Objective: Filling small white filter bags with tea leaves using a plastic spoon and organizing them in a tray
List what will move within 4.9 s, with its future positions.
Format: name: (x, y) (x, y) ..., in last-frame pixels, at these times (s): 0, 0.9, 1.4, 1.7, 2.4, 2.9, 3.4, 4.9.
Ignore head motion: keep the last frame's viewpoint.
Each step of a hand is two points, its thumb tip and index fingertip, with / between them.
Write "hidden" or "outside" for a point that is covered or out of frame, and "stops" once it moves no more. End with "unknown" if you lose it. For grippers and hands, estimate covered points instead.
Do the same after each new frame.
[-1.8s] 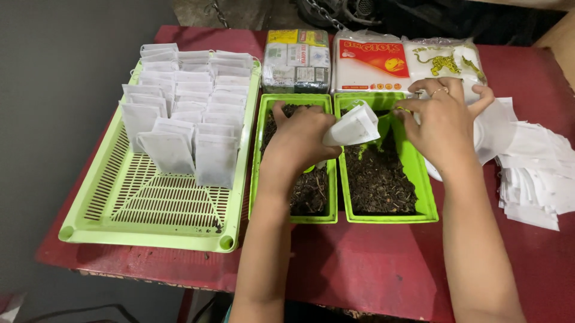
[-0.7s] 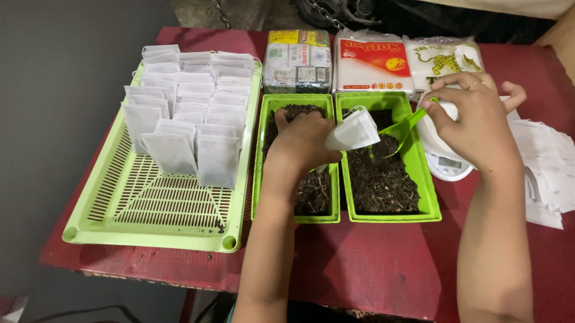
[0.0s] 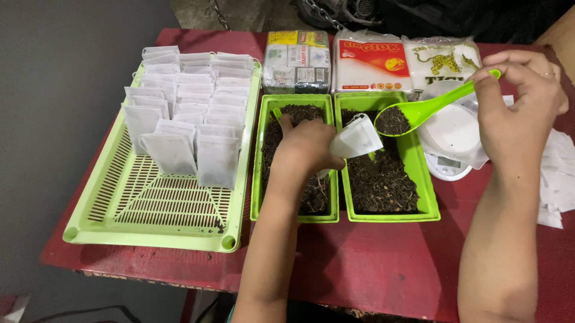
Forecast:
white drawstring filter bag: (356, 139) (377, 123) (375, 119) (372, 118) (361, 109) (372, 109) (381, 115) (393, 103)
green plastic spoon: (427, 108) (431, 97) (421, 90) (438, 82) (394, 147) (385, 146) stops
left hand: (340, 166)/(332, 147) (369, 153)/(356, 128) (366, 147)/(353, 124) (363, 145)/(351, 124) (351, 139)/(340, 123) (362, 139)/(350, 117) (362, 132)/(359, 111) (375, 140)/(373, 122)
right hand: (484, 73)/(476, 77) (477, 82)/(464, 79) (486, 88)/(474, 80) (527, 66)/(505, 68) (414, 126)/(420, 132) (390, 136)/(398, 111) (415, 108)/(412, 100) (396, 112)/(396, 110)

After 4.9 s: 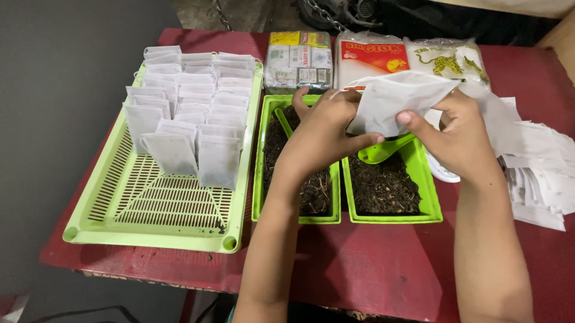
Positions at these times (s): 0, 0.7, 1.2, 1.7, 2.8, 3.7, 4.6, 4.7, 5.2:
white drawstring filter bag: (397, 104) (403, 94) (411, 91) (397, 95) (392, 122) (388, 127) (378, 130) (377, 135) (381, 129)
left hand: (379, 141)/(377, 123) (373, 126)/(346, 129) (368, 127)/(364, 127) (378, 134)/(360, 130) (386, 118)/(377, 113) (383, 116)/(379, 95) (377, 115)/(375, 113) (385, 125)/(380, 112) (407, 157)/(401, 89)
right hand: (400, 114)/(400, 111) (389, 130)/(394, 124) (388, 130)/(393, 117) (386, 135)/(389, 128) (385, 119)/(401, 119) (399, 115)/(406, 107) (397, 114)/(402, 110) (396, 115)/(401, 111) (400, 124)/(410, 118)

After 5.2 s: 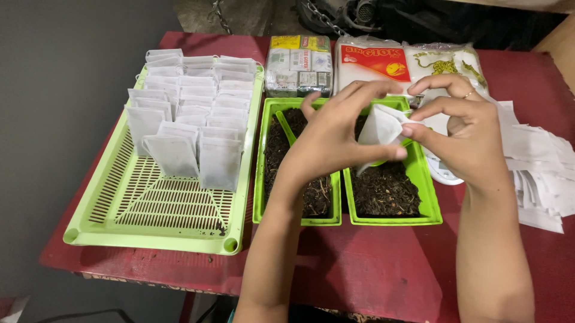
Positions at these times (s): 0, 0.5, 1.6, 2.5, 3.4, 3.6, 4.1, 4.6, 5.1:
white drawstring filter bag: (381, 131) (385, 136) (363, 126) (362, 127) (362, 128) stops
green plastic spoon: (402, 144) (402, 144) (391, 145) (399, 115) (393, 143) (401, 140) (401, 120) (393, 154) (406, 135)
left hand: (407, 158)/(401, 92) (376, 178)/(365, 147) (340, 148)/(330, 138) (337, 146)/(328, 138) (339, 148)/(328, 139) (339, 149)/(328, 139) (339, 147)/(330, 139) (340, 147)/(330, 141) (339, 147)/(328, 147)
right hand: (400, 126)/(409, 120) (419, 131)/(422, 118) (418, 128)/(426, 128) (410, 110)/(417, 108) (420, 142)/(412, 136) (435, 137)/(430, 131) (413, 124)/(410, 119) (410, 143)/(408, 144) (434, 116)/(428, 116)

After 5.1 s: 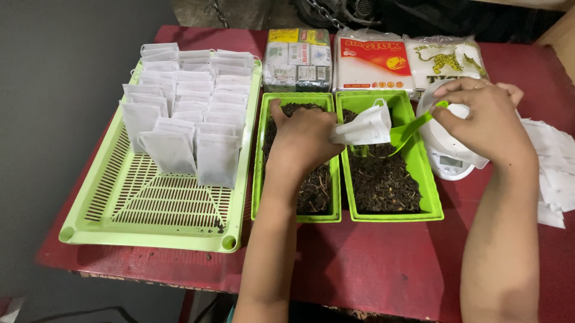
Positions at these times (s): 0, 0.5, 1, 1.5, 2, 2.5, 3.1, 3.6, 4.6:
white drawstring filter bag: (363, 127) (361, 130) (361, 130) (353, 128) (363, 125) (366, 120) (366, 111) (366, 109) (395, 111)
green plastic spoon: (409, 129) (410, 124) (412, 125) (443, 103) (426, 89) (427, 81) (411, 128) (396, 147) (397, 149)
left hand: (340, 142)/(328, 142) (340, 146)/(326, 143) (339, 146)/(326, 144) (323, 143)/(317, 141) (349, 150)/(337, 150) (359, 139)/(345, 132) (352, 136)/(342, 130) (351, 136)/(339, 129) (385, 136)/(373, 115)
right hand: (436, 110)/(430, 110) (437, 108)/(438, 104) (442, 108)/(441, 104) (510, 74)/(496, 79) (488, 89)/(476, 81) (503, 110)/(489, 87) (431, 108)/(433, 107) (422, 123)/(438, 132) (429, 90)/(432, 89)

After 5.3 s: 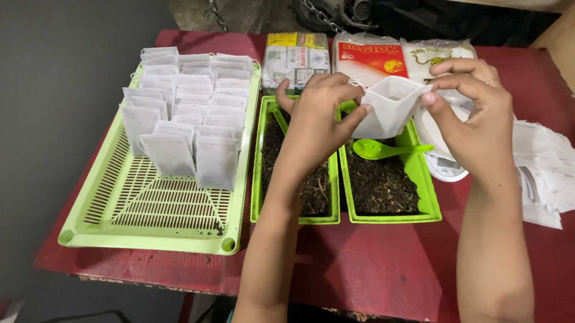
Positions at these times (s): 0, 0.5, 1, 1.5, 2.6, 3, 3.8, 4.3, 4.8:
white drawstring filter bag: (387, 109) (404, 104) (400, 85) (406, 79) (397, 102) (398, 96) (397, 113) (386, 106) (382, 102)
left hand: (369, 110)/(363, 109) (395, 144)/(365, 105) (385, 127)/(375, 121) (370, 125)/(372, 124) (391, 136)/(380, 121) (385, 113)/(366, 133) (390, 142)/(377, 134) (372, 113)/(361, 109) (368, 118)/(359, 112)
right hand: (425, 92)/(428, 91) (407, 113)/(408, 111) (397, 121)/(396, 106) (396, 118)/(399, 104) (393, 118)/(395, 106) (395, 110)/(392, 99) (386, 126)/(387, 116) (390, 118)/(392, 105) (394, 113)/(393, 109)

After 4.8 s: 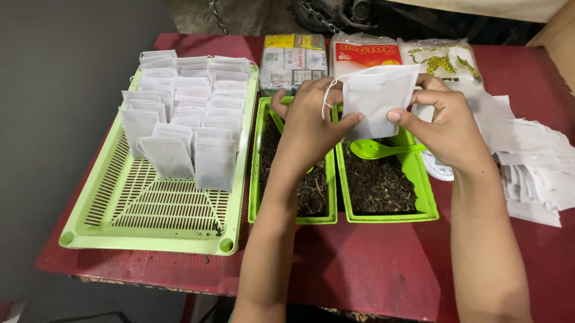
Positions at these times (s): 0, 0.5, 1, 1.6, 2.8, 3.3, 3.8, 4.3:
white drawstring filter bag: (376, 102) (368, 109) (373, 102) (491, 63) (481, 83) (481, 85) stops
left hand: (363, 118)/(354, 112) (345, 114)/(337, 123) (344, 101)/(339, 101) (467, 60)/(467, 69) (472, 32)/(451, 45) (477, 48)/(450, 63) (486, 58)/(455, 71) (470, 80)/(459, 79)
right hand: (389, 113)/(388, 109) (385, 113)/(392, 118) (394, 106)/(399, 105) (502, 78)/(510, 77) (528, 95)/(527, 86) (512, 98)/(514, 88) (500, 91)/(508, 87) (499, 95)/(504, 90)

